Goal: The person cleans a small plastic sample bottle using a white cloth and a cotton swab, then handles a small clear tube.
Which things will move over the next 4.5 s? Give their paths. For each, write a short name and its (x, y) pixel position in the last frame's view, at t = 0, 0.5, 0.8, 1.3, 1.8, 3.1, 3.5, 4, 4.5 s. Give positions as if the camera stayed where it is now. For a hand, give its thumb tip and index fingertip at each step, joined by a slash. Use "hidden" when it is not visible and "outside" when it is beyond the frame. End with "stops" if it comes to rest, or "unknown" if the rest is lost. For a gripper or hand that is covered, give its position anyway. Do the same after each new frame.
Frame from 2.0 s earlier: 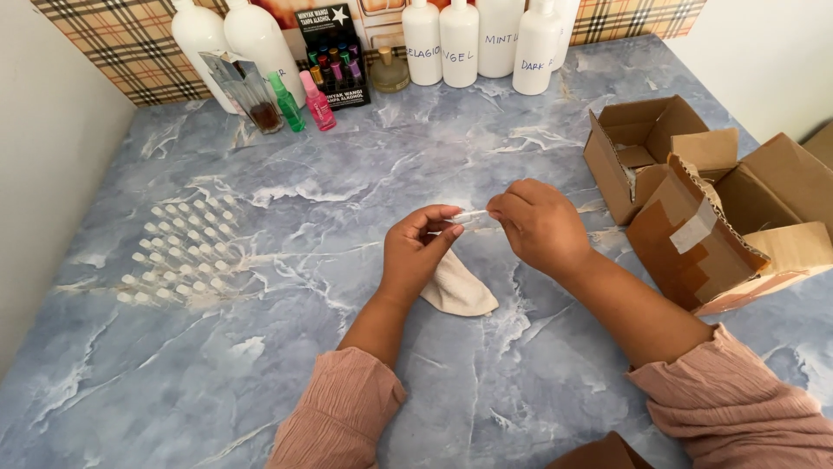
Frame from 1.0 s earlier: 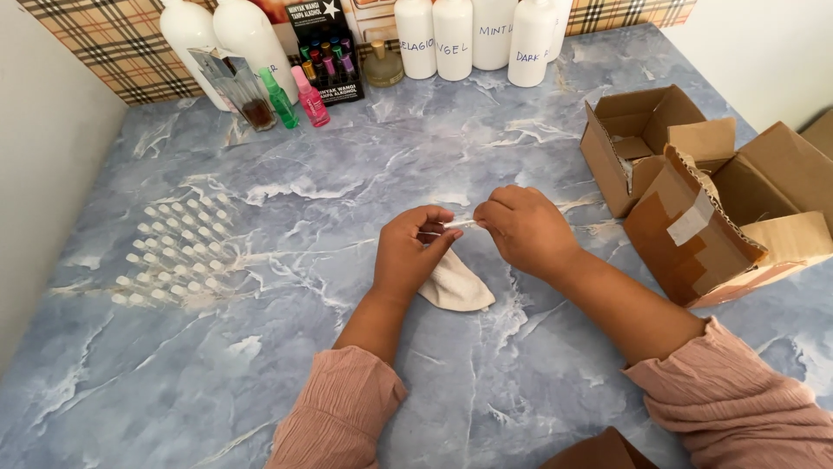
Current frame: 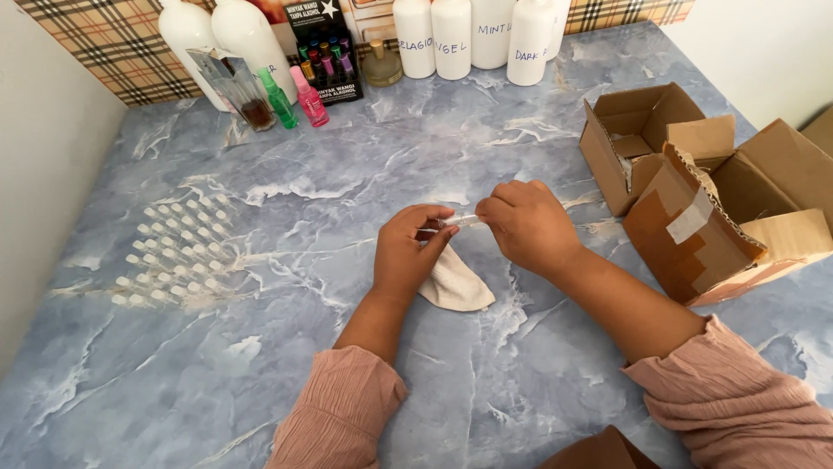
white cloth: (456, 285) (454, 285) (455, 284) (457, 285) (456, 283) (453, 304) stops
cotton swab: (469, 218) (473, 211) (468, 219) (466, 222) (478, 215) (452, 291) stops
left hand: (457, 228)/(451, 212) (455, 226)/(448, 210) (452, 227)/(446, 211) (460, 232)/(454, 217) (456, 228)/(447, 213) (458, 225)/(451, 205) (455, 231)/(453, 218) (453, 238)/(449, 212) (559, 134)/(550, 96)
right hand: (482, 212)/(487, 216) (485, 209)/(488, 211) (487, 212)/(491, 218) (486, 216)/(484, 221) (488, 213)/(490, 212) (468, 235)/(459, 213) (469, 239)/(462, 220) (468, 243)/(461, 224) (600, 79)/(598, 44)

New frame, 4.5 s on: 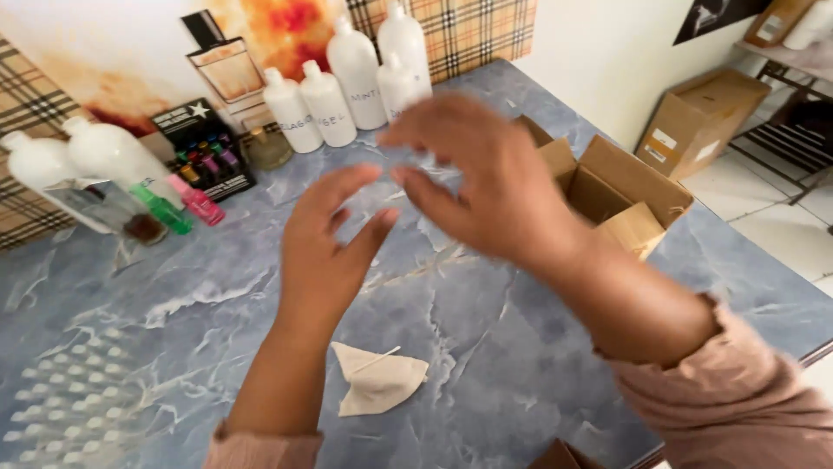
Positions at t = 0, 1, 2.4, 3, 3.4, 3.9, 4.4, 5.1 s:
cotton swab: (375, 361) (375, 361) (375, 361) (372, 350) (373, 318) (374, 332) (373, 336) (390, 324)
white vial cap with thin stem: hidden hidden (372, 303) (337, 333) (344, 334) (355, 342) (348, 347) (338, 338)
left hand: (395, 208)/(381, 175) (481, 191)/(486, 195) (367, 314)/(370, 297) (344, 336)/(341, 308) (352, 338)/(345, 309) (368, 343)/(359, 315) (365, 343)/(356, 314) (345, 336)/(344, 323)
right hand: (395, 166)/(382, 140) (517, 179)/(514, 180) (390, 316)/(375, 298) (384, 347)/(384, 344) (382, 314)/(376, 316) (382, 329)/(382, 327) (380, 331)/(380, 329) (391, 326)/(389, 322)

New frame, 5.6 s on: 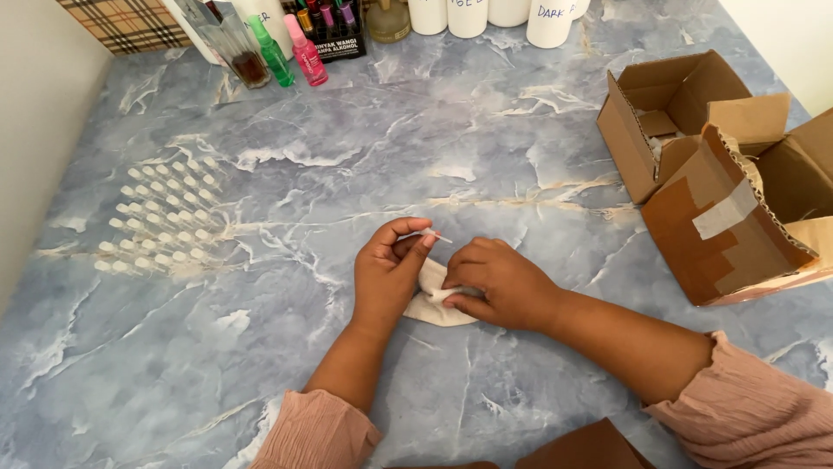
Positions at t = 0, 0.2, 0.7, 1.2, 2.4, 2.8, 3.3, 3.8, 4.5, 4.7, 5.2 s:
white cloth: (435, 298) (440, 296) (464, 274) (462, 274) (463, 316) stops
small clear sample vial: (452, 201) (452, 201) (452, 201) (452, 201) (452, 201) (452, 201) (452, 201) (453, 202) (451, 204) (451, 205) (469, 186)
white vial cap with thin stem: (431, 233) (426, 229) (446, 252) (446, 252) (443, 240) (446, 209) (457, 169) (455, 192) (452, 194) (453, 196) (476, 164)
left hand: (430, 238)/(427, 222) (424, 234)/(417, 223) (457, 259)/(448, 243) (455, 258)/(446, 243) (441, 243)/(432, 229) (455, 212)/(452, 196) (454, 203)/(447, 172) (451, 213)/(452, 195) (451, 213)/(449, 198) (451, 213)/(449, 194) (403, 178)/(456, 162)
right hand: (444, 301)/(447, 288) (455, 286)/(460, 278) (473, 239)/(469, 232) (459, 261)/(458, 254) (462, 253)/(462, 229) (454, 217)/(454, 204) (464, 177)/(459, 161) (459, 192)/(453, 183) (457, 197)/(456, 201) (455, 198)/(456, 195) (474, 175)/(474, 154)

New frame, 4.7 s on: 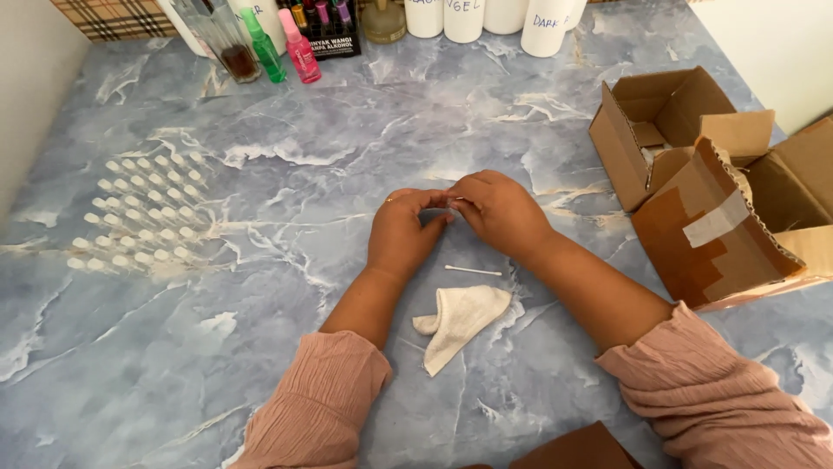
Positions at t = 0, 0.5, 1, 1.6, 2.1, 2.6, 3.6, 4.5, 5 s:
small clear sample vial: (449, 210) (472, 191) (473, 187) (474, 187) (470, 187) (475, 173) (465, 192) stops
white vial cap with thin stem: (450, 201) (479, 170) (483, 167) (478, 166) (474, 169) (482, 155) (476, 173) stops
left hand: (448, 217)/(447, 199) (403, 181)/(456, 166) (384, 188)/(462, 169) (387, 186)/(461, 170) (388, 185)/(455, 169) (387, 183)/(451, 165) (460, 203)/(456, 181) stops
right hand: (453, 202)/(454, 199) (477, 180)/(477, 159) (481, 177)/(478, 142) (479, 181)/(474, 152) (473, 185)/(472, 157) (482, 180)/(481, 128) (476, 185)/(471, 130) (479, 175)/(476, 132) (482, 174)/(473, 141)

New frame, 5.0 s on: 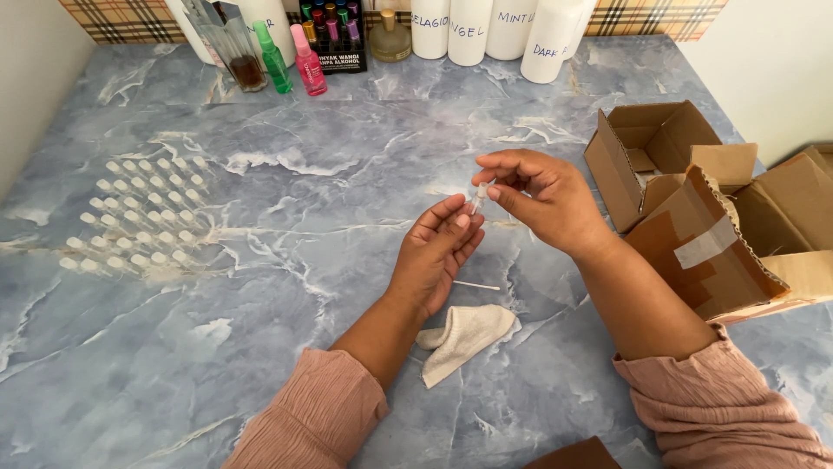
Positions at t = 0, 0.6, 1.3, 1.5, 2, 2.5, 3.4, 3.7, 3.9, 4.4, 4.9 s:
small clear sample vial: (475, 206) (460, 197) (452, 196) (451, 198) (463, 197) (449, 197) (72, 313) (73, 298) stops
white vial cap with thin stem: (483, 190) (478, 186) (472, 194) (468, 200) (478, 188) (449, 180) (58, 299) (62, 287) stops
left hand: (465, 219)/(463, 199) (456, 212)/(430, 185) (447, 206)/(423, 183) (446, 205)/(422, 183) (454, 211)/(439, 188) (449, 212)/(436, 189) (77, 323)/(55, 310) (74, 308)/(63, 299) (79, 301)/(65, 295) (74, 304)/(61, 291) (65, 313)/(53, 288)
right hand: (486, 192)/(479, 159) (487, 193)/(483, 177) (480, 200)/(476, 191) (473, 207)/(471, 197) (485, 195)/(483, 179) (456, 208)/(456, 187) (118, 326)/(81, 301) (108, 316)/(77, 288) (109, 305)/(79, 281) (103, 310)/(79, 280) (107, 309)/(87, 290)

